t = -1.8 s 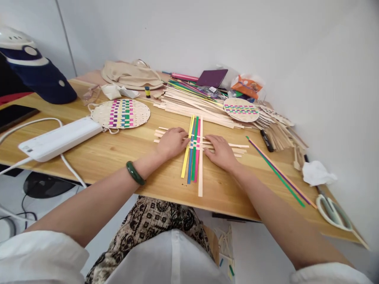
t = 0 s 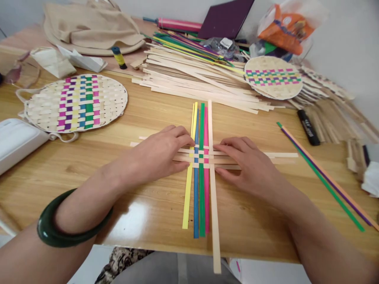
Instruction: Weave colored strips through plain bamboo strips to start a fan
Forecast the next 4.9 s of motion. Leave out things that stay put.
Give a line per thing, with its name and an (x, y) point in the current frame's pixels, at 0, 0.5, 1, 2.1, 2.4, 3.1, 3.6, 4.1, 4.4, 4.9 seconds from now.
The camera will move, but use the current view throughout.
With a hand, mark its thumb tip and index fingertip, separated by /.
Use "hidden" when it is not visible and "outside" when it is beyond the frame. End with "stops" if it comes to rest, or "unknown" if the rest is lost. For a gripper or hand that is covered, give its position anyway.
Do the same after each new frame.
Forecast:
left hand: (188, 161)/(194, 150) (185, 163)/(192, 150) (185, 162)/(192, 154) (183, 166)/(191, 152) (184, 167)/(191, 152) (183, 166)/(191, 153) (182, 166)/(191, 154) (182, 163)/(194, 151) stops

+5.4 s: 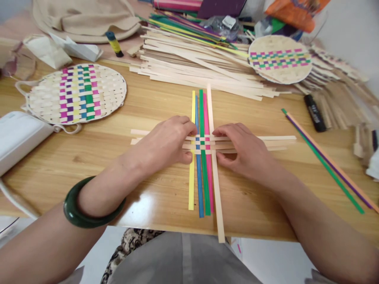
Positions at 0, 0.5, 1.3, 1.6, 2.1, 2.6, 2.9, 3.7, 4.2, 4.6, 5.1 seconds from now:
woven lattice of bamboo and colored strips: (203, 145) (202, 145) (200, 149) (202, 150) (202, 152) (206, 168) (205, 163) stops
orange strip: (334, 163) (334, 163) (334, 163) (334, 163) (334, 163) (334, 163) (334, 163) (334, 163) (349, 177) (341, 175) (336, 170)
purple strip: (329, 161) (329, 161) (329, 161) (329, 161) (329, 161) (329, 161) (329, 161) (329, 161) (333, 174) (328, 175) (326, 175)
green strip: (323, 161) (323, 161) (323, 161) (323, 161) (323, 161) (323, 161) (323, 161) (323, 161) (328, 174) (328, 176) (322, 175)
left hand: (187, 150)/(194, 139) (188, 151)/(198, 133) (194, 143)/(198, 139) (201, 146)/(200, 141) (206, 169)/(208, 146) (178, 185)/(204, 179) (180, 176)/(201, 168) (205, 170)/(193, 144) stops
right hand: (219, 150)/(212, 137) (218, 152)/(212, 137) (230, 143)/(229, 150) (255, 138)/(249, 135) (248, 155)/(243, 141) (250, 194)/(241, 181) (217, 168)/(214, 151) (320, 159)/(316, 150) (318, 157)/(307, 151) (320, 157)/(310, 151) (322, 156)/(312, 150)

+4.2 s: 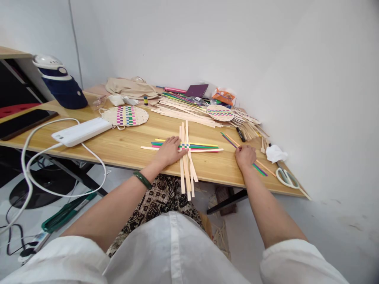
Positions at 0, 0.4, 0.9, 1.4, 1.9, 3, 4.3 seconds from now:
right hand: (240, 148)/(239, 149) (240, 148)/(239, 148) (241, 147)/(240, 148) (238, 148)/(238, 149) (240, 147)/(239, 149) (243, 150)/(245, 148) (246, 148)/(246, 146)

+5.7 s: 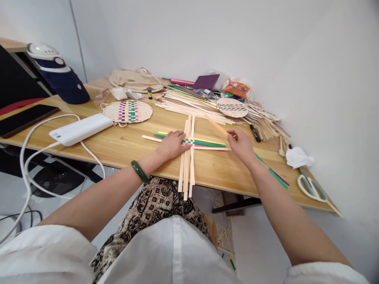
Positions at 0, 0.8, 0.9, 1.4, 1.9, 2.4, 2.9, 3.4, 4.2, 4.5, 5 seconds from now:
woven lattice of bamboo and colored strips: (188, 143) (188, 143) (188, 143) (190, 146) (191, 146) (191, 145) (192, 145) (192, 145) (190, 151) stops
orange strip: (232, 137) (215, 133) (213, 134) (226, 134) (224, 137) stops
purple strip: (265, 164) (265, 164) (265, 164) (265, 164) (258, 157) (263, 152) (224, 136) (224, 135) (216, 138) stops
left hand: (191, 145)/(186, 138) (188, 125)/(186, 126) (188, 125)/(187, 127) (189, 127)/(188, 127) (191, 129)/(189, 128) (191, 130)/(189, 128) (191, 129)/(190, 129) (191, 126)/(190, 127) (197, 132)/(195, 125) stops
right hand: (229, 135)/(225, 134) (210, 132)/(208, 133) (209, 133)/(207, 135) (220, 131)/(218, 131) (243, 144)/(244, 145) (246, 136)/(245, 134) (204, 130)/(200, 130) (207, 130)/(203, 129) (202, 134)/(200, 136) stops

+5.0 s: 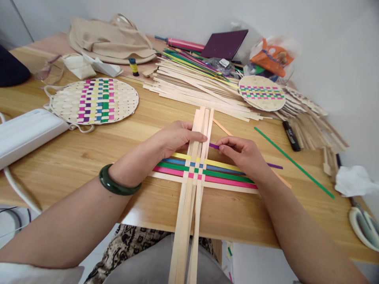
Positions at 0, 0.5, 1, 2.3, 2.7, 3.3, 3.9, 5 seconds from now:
woven lattice of bamboo and colored strips: (195, 170) (195, 170) (195, 171) (192, 178) (190, 179) (190, 179) (190, 182) (188, 179)
purple strip: (239, 155) (239, 154) (252, 153) (254, 158) (258, 159) (249, 161) (245, 162) (239, 158)
left hand: (207, 141)/(207, 138) (207, 140)/(207, 138) (207, 141)/(206, 136) (204, 145)/(207, 144) (202, 144)/(203, 142) (203, 153)/(205, 142) (205, 154)/(212, 141) (206, 145)/(210, 136)
right hand: (219, 147)/(215, 150) (219, 146)/(218, 150) (224, 143)/(220, 143) (219, 148)/(215, 149) (220, 149)/(217, 150) (218, 150)/(214, 150) (215, 151)/(210, 151) (216, 149)/(215, 152)

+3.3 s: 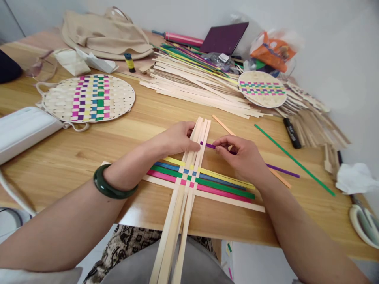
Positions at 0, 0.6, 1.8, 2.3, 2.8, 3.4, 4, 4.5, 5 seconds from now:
purple strip: (249, 159) (245, 160) (237, 156) (238, 153) (240, 152) (240, 155) (242, 157) (244, 160) (248, 161)
left hand: (201, 151)/(204, 140) (204, 153)/(211, 139) (205, 143)/(209, 134) (204, 139)/(210, 132) (208, 138)/(209, 130) (208, 145)/(214, 138) (204, 140)/(202, 135) (201, 141)/(200, 137) (204, 136)/(200, 135)

